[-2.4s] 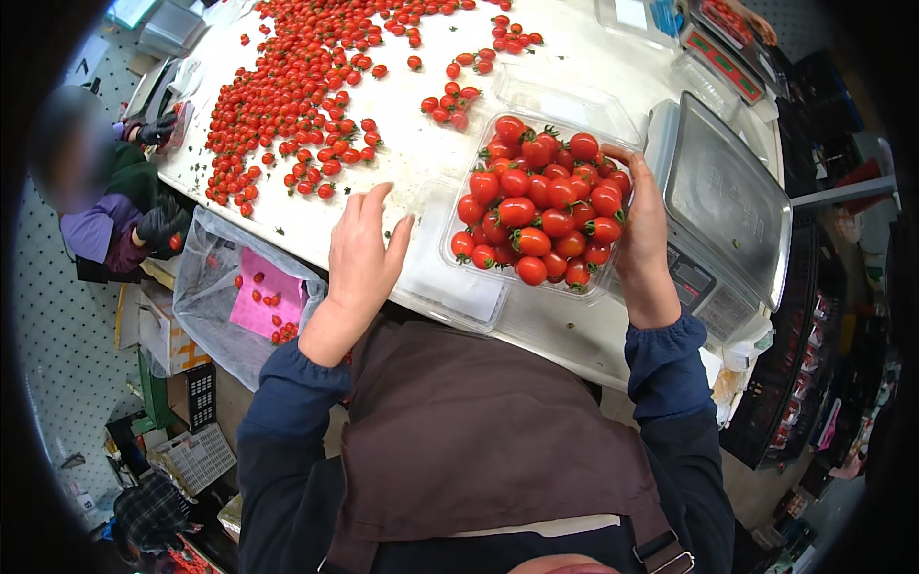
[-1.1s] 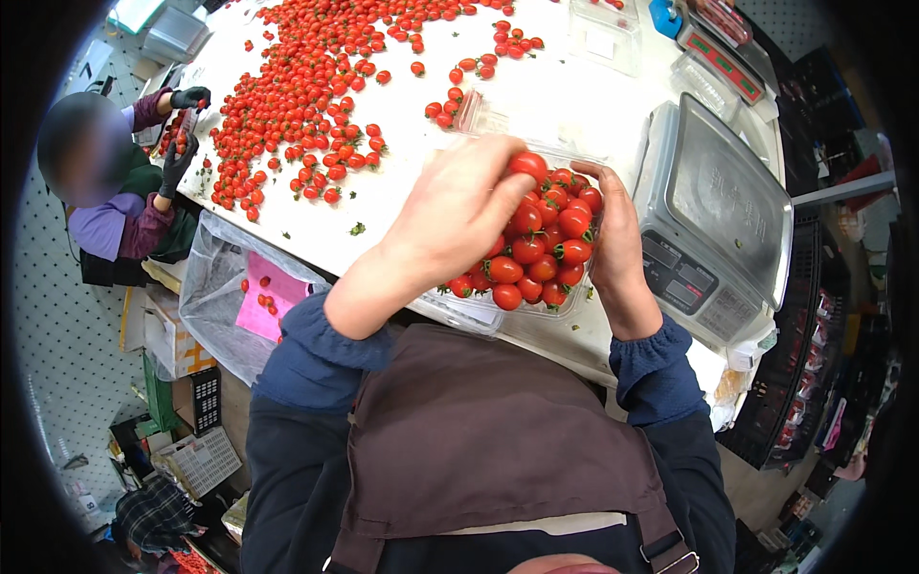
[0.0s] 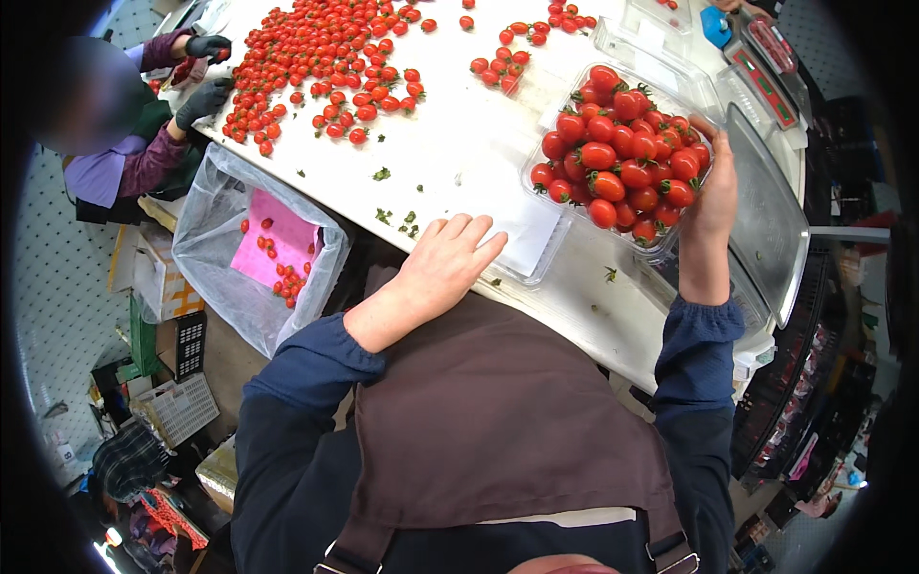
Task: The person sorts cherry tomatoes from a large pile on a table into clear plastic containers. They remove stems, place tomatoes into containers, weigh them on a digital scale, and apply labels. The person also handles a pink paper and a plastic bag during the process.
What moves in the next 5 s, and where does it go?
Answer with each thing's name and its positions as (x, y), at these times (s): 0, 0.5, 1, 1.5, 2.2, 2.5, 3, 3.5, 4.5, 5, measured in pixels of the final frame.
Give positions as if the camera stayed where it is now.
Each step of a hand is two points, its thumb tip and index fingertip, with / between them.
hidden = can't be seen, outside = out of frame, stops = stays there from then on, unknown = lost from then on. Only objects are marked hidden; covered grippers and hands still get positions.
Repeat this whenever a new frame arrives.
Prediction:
clear plastic clamshell container: (620, 158) (621, 151) (620, 150) (628, 146) (621, 150) (627, 149) (641, 149) (646, 150) (653, 156) (658, 160)
left hand: (473, 264)/(498, 242) (492, 281)/(502, 256) (493, 283)/(500, 259) (494, 282)/(500, 257) (494, 282)/(502, 256) (498, 284)/(505, 256) (509, 230)/(522, 209) (481, 220)/(492, 193) (485, 202)/(490, 175) (518, 209)/(519, 182)
right hand: (720, 132)/(686, 119) (718, 132)/(686, 116) (717, 125)/(689, 109) (719, 128)/(690, 111) (723, 123)/(694, 103) (735, 129)/(705, 109) (752, 141)/(723, 119) (751, 145)/(722, 118) (760, 154)/(733, 131) (766, 164)/(740, 138)

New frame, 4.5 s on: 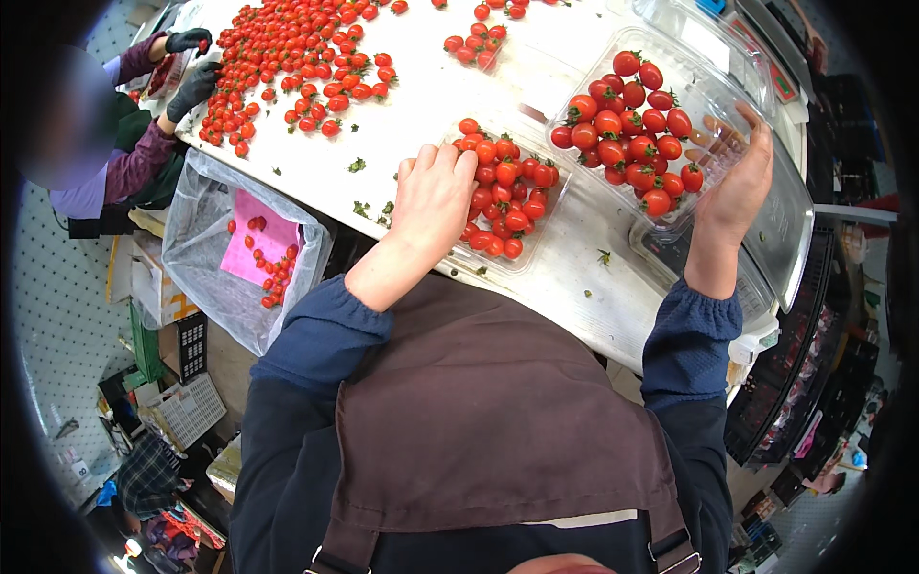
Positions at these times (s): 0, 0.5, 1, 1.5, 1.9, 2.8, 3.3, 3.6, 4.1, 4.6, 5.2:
clear plastic clamshell container: (646, 132) (652, 136) (654, 140) (650, 142) (609, 136) (603, 143) (627, 129) (640, 134) (651, 137) (664, 139) (654, 137)
orange-red cherry tomato: hidden hidden hidden (492, 185) (365, 195) hidden hidden hidden hidden hidden hidden
left hand: (467, 187)/(470, 159) (501, 193)/(501, 164) (517, 157)/(515, 134) (487, 196)/(488, 167) (369, 206)/(357, 183) (350, 230)/(342, 215) (476, 233)/(475, 193) (472, 234)/(472, 200) (515, 224)/(511, 192) (528, 177)/(519, 161) (388, 160)/(406, 139)
right hand: (764, 131)/(734, 105) (771, 142)/(741, 113) (770, 148)/(739, 118) (766, 147)/(735, 116) (722, 120)/(695, 92) (728, 125)/(696, 92) (738, 130)/(710, 104) (749, 136)/(720, 110) (763, 148)/(734, 118) (771, 157)/(745, 126) (761, 153)/(735, 123)

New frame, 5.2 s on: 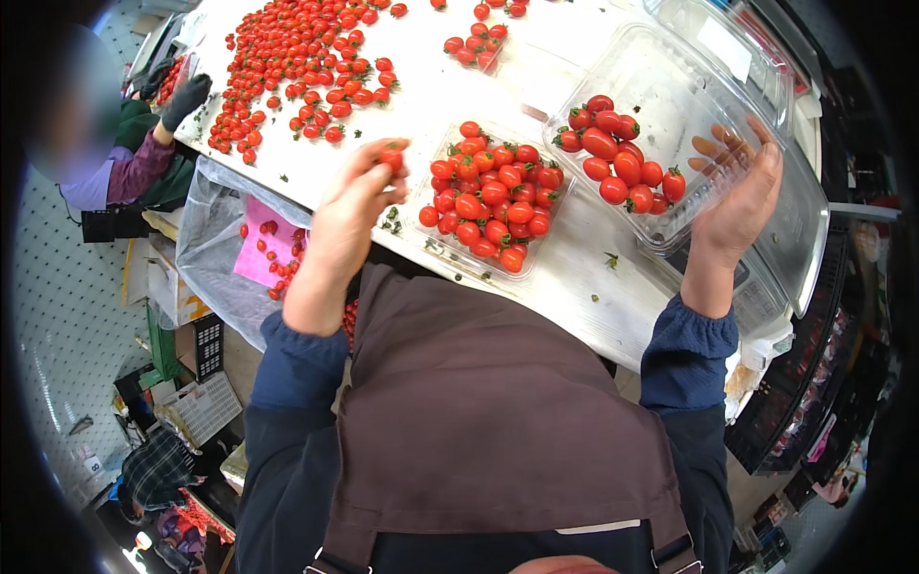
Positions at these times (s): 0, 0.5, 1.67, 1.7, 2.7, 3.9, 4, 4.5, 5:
clear plastic clamshell container: (658, 135) (625, 113) (656, 127) (654, 126) (654, 124) (677, 128) (682, 127) (677, 134) (663, 143)
left hand: (385, 167)/(403, 145) (264, 267)/(255, 251) (450, 217)/(458, 213) (432, 217)/(442, 215) (481, 225)/(481, 183) (518, 190)/(518, 165) (522, 174)/(526, 155) (467, 182)/(461, 161) (501, 242)/(496, 171)
right hand: (770, 149)/(743, 117) (716, 112)/(692, 83) (768, 147)/(744, 113) (767, 147)/(743, 113) (730, 154)/(724, 110) (767, 177)/(761, 125) (776, 184)/(769, 129) (758, 190)/(755, 133) (758, 192)/(758, 135)

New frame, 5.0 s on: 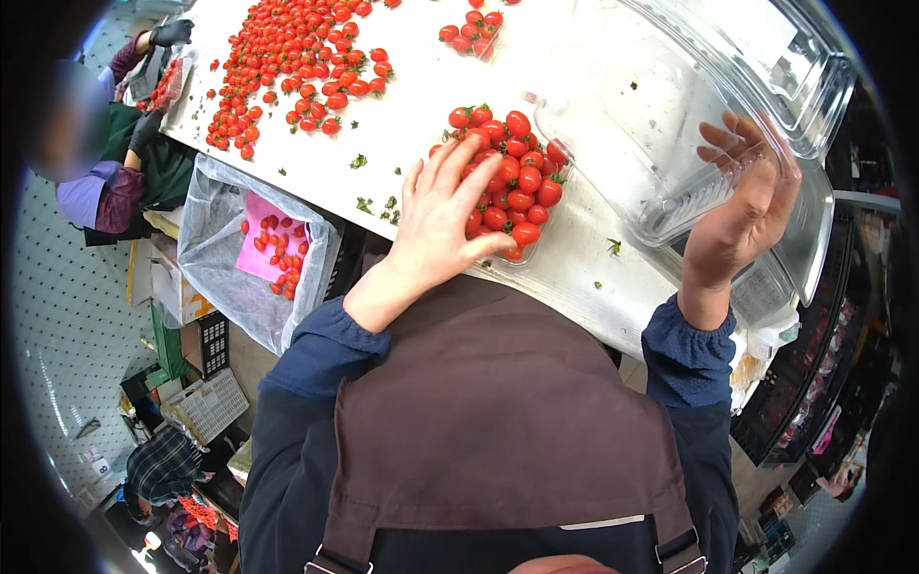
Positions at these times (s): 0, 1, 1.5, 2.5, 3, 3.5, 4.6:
clear plastic clamshell container: (663, 126) (676, 134) (662, 128) (672, 136) (678, 133) (673, 131) (697, 132)
clear clamshell container with red label: (497, 187) (497, 187) (497, 187) (497, 187) (497, 187) (497, 187) (494, 216)
cherry tomato: hidden (485, 214) (362, 215) hidden hidden hidden hidden
left hand: (501, 231)/(495, 158) (486, 230)/(485, 200) (365, 224)/(361, 197) (507, 238)/(521, 196) (516, 228)/(526, 177) (530, 189)/(540, 148) (454, 131)/(481, 148)
right hand: (763, 175)/(761, 118) (785, 204)/(778, 143) (777, 194)/(768, 135) (790, 201)/(777, 142) (789, 198)/(780, 142) (789, 194)/(777, 141) (785, 174)/(780, 133)

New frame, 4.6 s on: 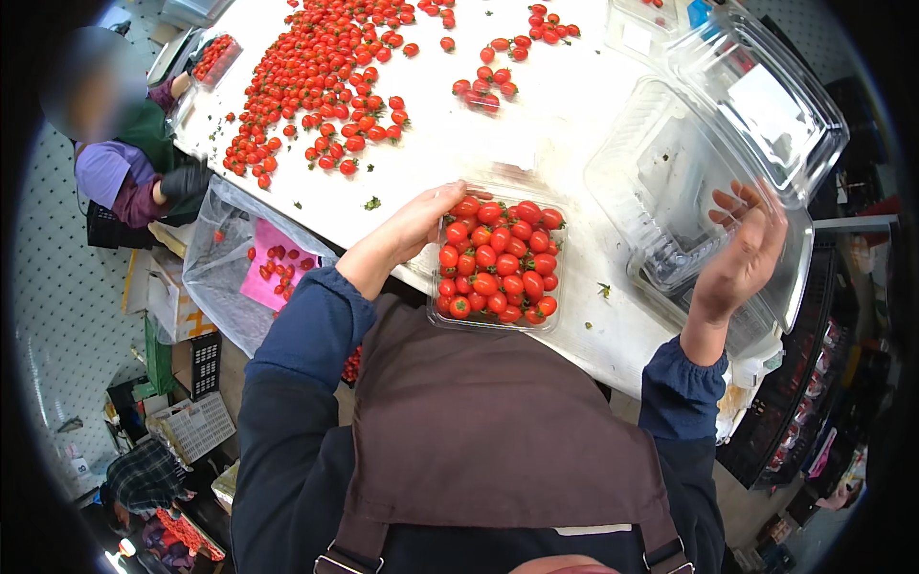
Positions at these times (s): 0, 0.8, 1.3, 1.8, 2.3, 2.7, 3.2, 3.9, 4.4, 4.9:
clear plastic clamshell container: (678, 187) (570, 210) stops
clear clamshell container with red label: (497, 261) (486, 149) (724, 166) (759, 196) stops
handful of cherry tomatoes: (485, 89) (485, 89) (485, 89) (485, 89) (494, 89) (498, 105) (503, 131) (551, 225) (550, 229) (557, 241)
left hand: (464, 182)/(486, 198) (356, 92)/(417, 87) (687, 98)/(684, 109) (536, 96)/(532, 95) (498, 113)/(486, 85) (499, 102)/(495, 87) (473, 94)/(520, 86) (518, 179)/(572, 176) (523, 188)/(573, 187) (528, 191)/(579, 197)
right hand: (756, 216)/(754, 179) (577, 258)/(600, 231) (567, 278)/(570, 271) (573, 274)/(574, 263) (587, 265)/(594, 254) (575, 265)/(584, 255) (581, 264)/(589, 253) (590, 236)/(597, 213) (573, 248)/(583, 229) (589, 236)/(601, 220)

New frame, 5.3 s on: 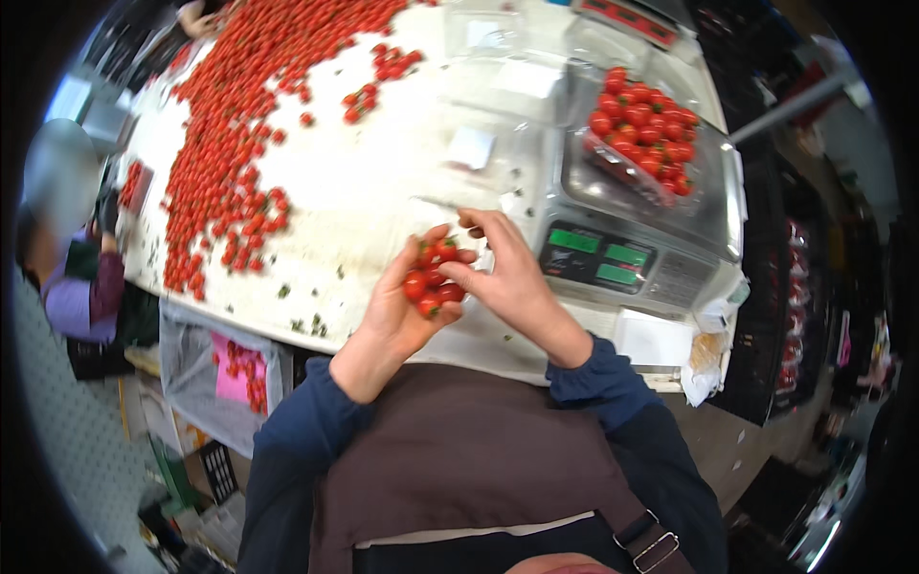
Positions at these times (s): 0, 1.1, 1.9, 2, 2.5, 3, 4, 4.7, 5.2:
cherry tomato: hidden hidden hidden hidden (685, 125) (375, 260) hidden hidden hidden
left hand: (404, 232)/(443, 226) (572, 73)/(573, 65) (434, 180)/(443, 173) (436, 185)/(445, 179) (449, 212)/(459, 206) (370, 237)/(384, 233) (434, 96)/(455, 124) (663, 224)/(696, 170) (602, 182)/(646, 154)
right hand: (457, 260)/(470, 222) (482, 282)/(484, 276) (721, 197)/(723, 180) (713, 177)/(714, 161) (684, 132)/(689, 119) (685, 142)/(678, 121) (711, 159)/(710, 142) (725, 114)/(715, 122) (692, 148)/(687, 169)

